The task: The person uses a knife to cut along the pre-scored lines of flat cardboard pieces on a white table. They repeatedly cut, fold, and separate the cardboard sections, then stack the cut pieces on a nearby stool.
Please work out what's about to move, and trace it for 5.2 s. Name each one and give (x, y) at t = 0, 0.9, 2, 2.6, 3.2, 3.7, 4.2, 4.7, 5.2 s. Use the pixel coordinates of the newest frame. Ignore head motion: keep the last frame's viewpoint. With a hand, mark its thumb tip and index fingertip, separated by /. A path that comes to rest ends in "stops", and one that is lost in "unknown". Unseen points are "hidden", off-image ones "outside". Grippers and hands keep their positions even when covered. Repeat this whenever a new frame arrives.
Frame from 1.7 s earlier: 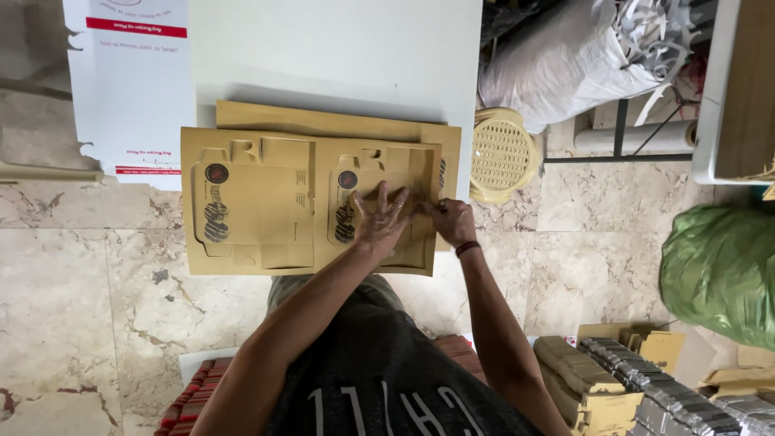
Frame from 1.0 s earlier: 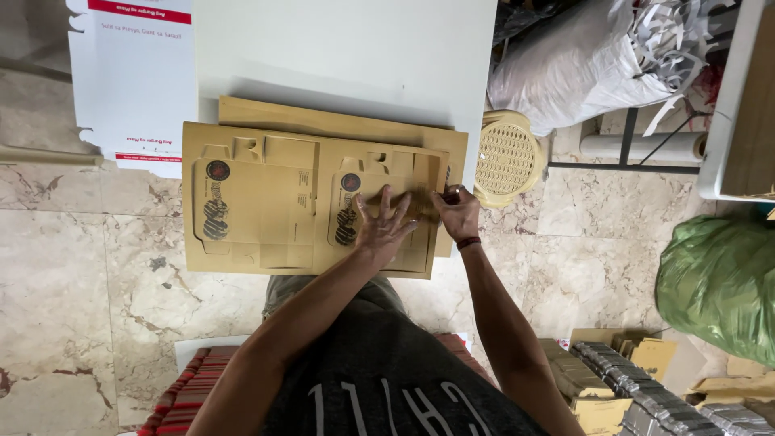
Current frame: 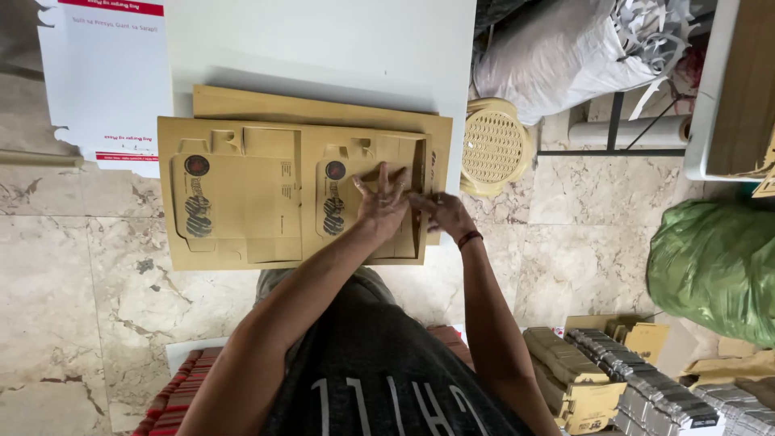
brown die-cut cardboard sheet frames: (295, 194) (298, 186) (311, 171) (318, 169) (329, 165) (334, 159) (332, 161) (336, 160) (333, 171)
bunch of brown printed box blanks: (366, 196) (368, 190) (381, 178) (391, 174) (398, 175) (398, 170) (395, 170) (395, 163) (393, 181)
bunch of brown printed box blanks: (235, 196) (235, 196) (235, 196) (235, 196) (235, 196) (235, 196) (235, 196) (278, 155) (274, 171)
left hand: (391, 207)/(413, 194) (390, 234)/(410, 202) (374, 210)/(410, 199) (389, 213)/(425, 209) (407, 210)/(423, 215) (395, 216)/(408, 225) (391, 208)/(406, 202) (397, 209)/(411, 196) (370, 205)/(392, 212)
right hand: (414, 198)/(424, 199) (414, 229)/(423, 234) (432, 242)/(409, 256) (379, 240)/(371, 241) (383, 231)/(373, 243) (385, 220)/(375, 238) (379, 214)/(378, 222) (385, 220)/(389, 224) (411, 244)/(406, 245)

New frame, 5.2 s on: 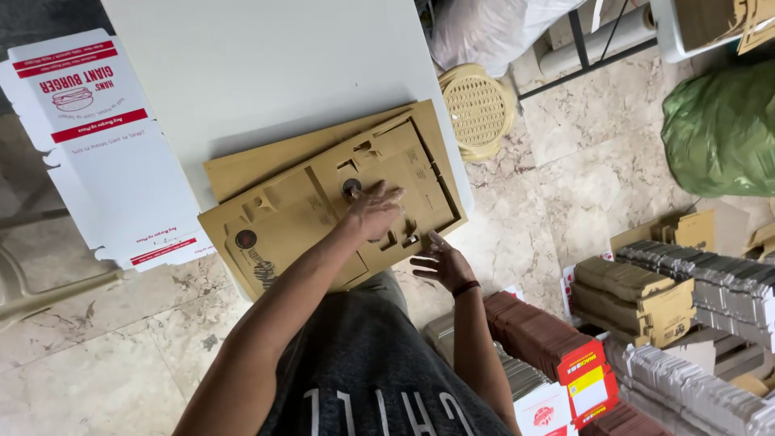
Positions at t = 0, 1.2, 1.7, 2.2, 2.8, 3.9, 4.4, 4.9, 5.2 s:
brown die-cut cardboard sheet frames: (333, 203) (333, 226) (338, 225) (327, 232) (340, 210) stops
bunch of brown printed box blanks: (390, 188) (388, 198) (409, 214) (533, 201) (501, 130) (505, 125) (513, 172) (490, 172) (494, 148)
bunch of brown printed box blanks: (285, 230) (291, 251) (294, 252) (288, 244) stops
left hand: (379, 219)/(401, 216) (463, 250)/(451, 241) (457, 257)/(447, 246) (447, 256)/(436, 215) (464, 220)/(447, 188) unknown
right hand: (431, 237)/(427, 238) (447, 214)/(425, 219) (461, 223)/(459, 229) (572, 224)/(564, 225) (530, 149)/(528, 147) (554, 151)/(517, 159) (557, 197)/(525, 201) (523, 197)/(519, 215) (530, 207)/(511, 211)

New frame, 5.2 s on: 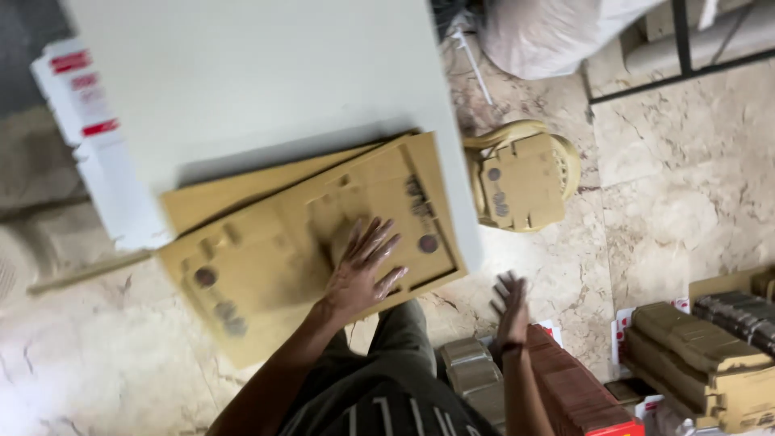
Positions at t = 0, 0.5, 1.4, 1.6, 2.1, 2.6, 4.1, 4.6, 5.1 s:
brown die-cut cardboard sheet frames: (309, 248) (292, 280) (251, 303) (249, 290) (271, 261) (280, 265) (265, 279) (233, 292) (248, 293)
bunch of brown printed box blanks: (248, 276) (262, 286) (221, 304) (224, 292) (249, 276) (246, 278) (241, 291) (230, 293) (247, 297)
left hand: (403, 266)/(399, 234) (243, 370)/(244, 352) (261, 341)/(214, 302) (228, 343)/(220, 306) (242, 337)/(281, 292) (247, 337)/(278, 295) (240, 337)/(276, 330) (228, 326)/(260, 308) (249, 314)/(262, 289)
right hand: (523, 275)/(510, 270) (327, 322)/(327, 325) (300, 343)/(303, 326) (303, 334)/(310, 323) (275, 328)/(281, 328) (281, 331)/(286, 339) (267, 332)/(271, 350) (245, 348)/(254, 371) (256, 349)/(255, 360)

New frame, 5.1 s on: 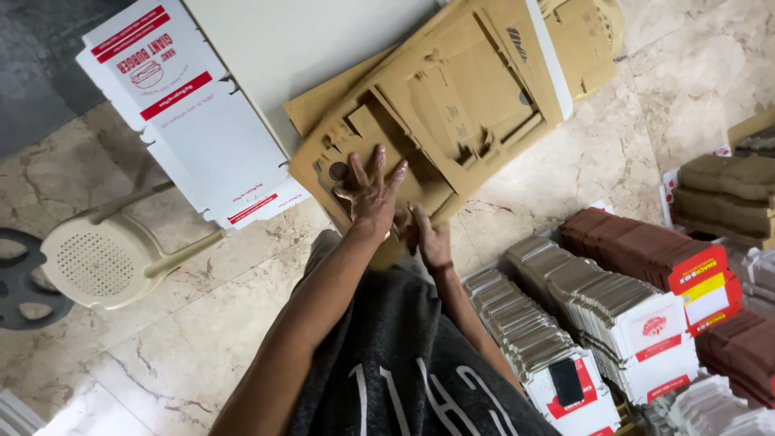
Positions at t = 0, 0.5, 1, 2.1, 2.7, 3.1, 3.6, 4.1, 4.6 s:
brown die-cut cardboard sheet frames: (424, 127) (409, 125) (404, 126) (440, 90) outside outside outside outside outside
bunch of brown printed box blanks: (381, 170) (381, 169) (423, 164) (423, 164) (423, 164) (423, 164) (423, 164) (423, 164) (416, 175)
left hand: (384, 188)/(395, 159) (415, 229)/(402, 169) (390, 236)/(394, 211) (341, 118)/(350, 83) (329, 57)/(321, 12) (335, 85)/(328, 31) (326, 59)/(339, 16) (325, 66)/(327, 11) (406, 212)/(356, 216)
right hand: (414, 204)/(407, 222) (418, 197)/(411, 216) (493, 190)/(503, 162) outside outside outside outside outside (458, 172)/(453, 134)

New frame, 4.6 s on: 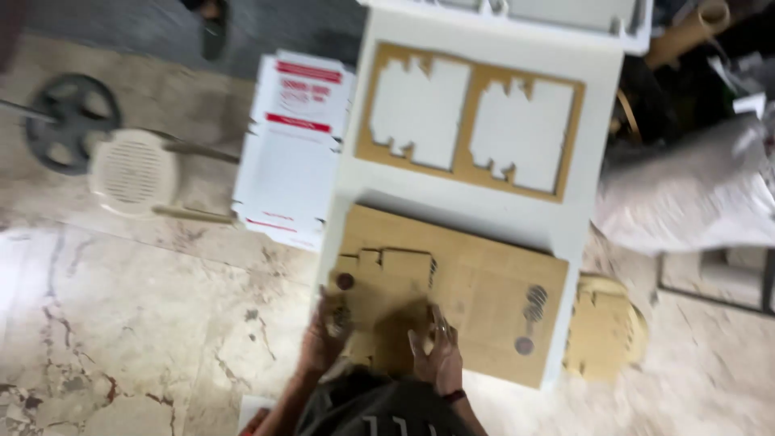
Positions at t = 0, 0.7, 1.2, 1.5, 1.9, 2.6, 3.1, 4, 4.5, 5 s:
bunch of brown printed box blanks: (381, 305) (351, 351) (547, 432) outside (598, 372) (595, 372) (603, 371) (608, 407) stops
batch of brown foil-backed cardboard sheets: (451, 291) (451, 291) (451, 291) (451, 291) (451, 291) (451, 291) (451, 291) (451, 291) (458, 344) (444, 334)
left hand: (351, 320)/(319, 286) (309, 367)/(313, 353) (505, 424)/(506, 389) (568, 431)/(570, 407) (574, 368)/(565, 343) (615, 349)/(628, 325) (607, 369)/(580, 339) (476, 435)/(480, 406) (354, 351)/(349, 327) (348, 352)/(340, 330)
right hand: (410, 333)/(433, 306) (401, 351)/(406, 335) outside outside (631, 388)/(640, 386) (621, 404)/(617, 425) (633, 384)/(640, 385) (543, 431)/(543, 425) (545, 432)/(553, 431) (543, 402)/(549, 414)

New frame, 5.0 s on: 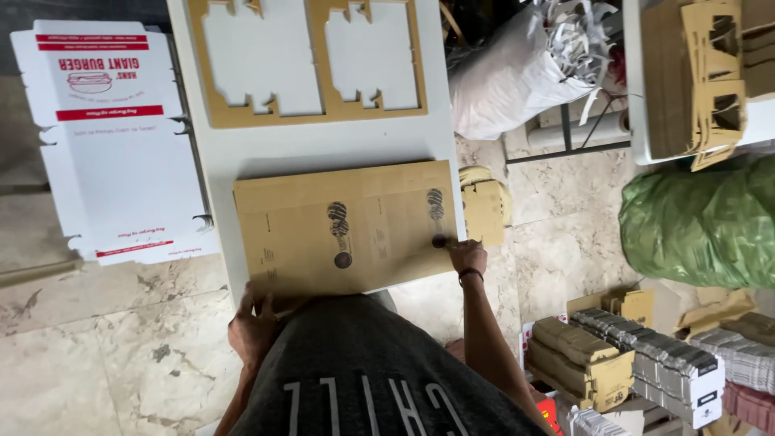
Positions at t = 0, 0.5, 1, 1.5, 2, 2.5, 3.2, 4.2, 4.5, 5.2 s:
batch of brown foil-backed cardboard sheets: (348, 233) (348, 230) (344, 229) (343, 225) (336, 227) (342, 234) (320, 239) (314, 242) (318, 241) (316, 228)
left hand: (269, 296)/(250, 284) (266, 295)/(251, 277) (256, 291)/(246, 275) (254, 290)/(240, 274) (248, 290)/(233, 273) (241, 291)/(224, 271) (405, 247)/(379, 202) (397, 236)/(386, 198) (345, 232)/(320, 198) (262, 303)/(248, 279)
right hand: (447, 240)/(455, 248) (445, 248)/(458, 249) (443, 248)/(454, 249) (445, 241)/(447, 238) (435, 248)/(431, 247) (426, 272)/(425, 277) (414, 253)/(423, 269) (414, 264)/(428, 274) (416, 262)/(428, 272) (379, 279)/(397, 280)

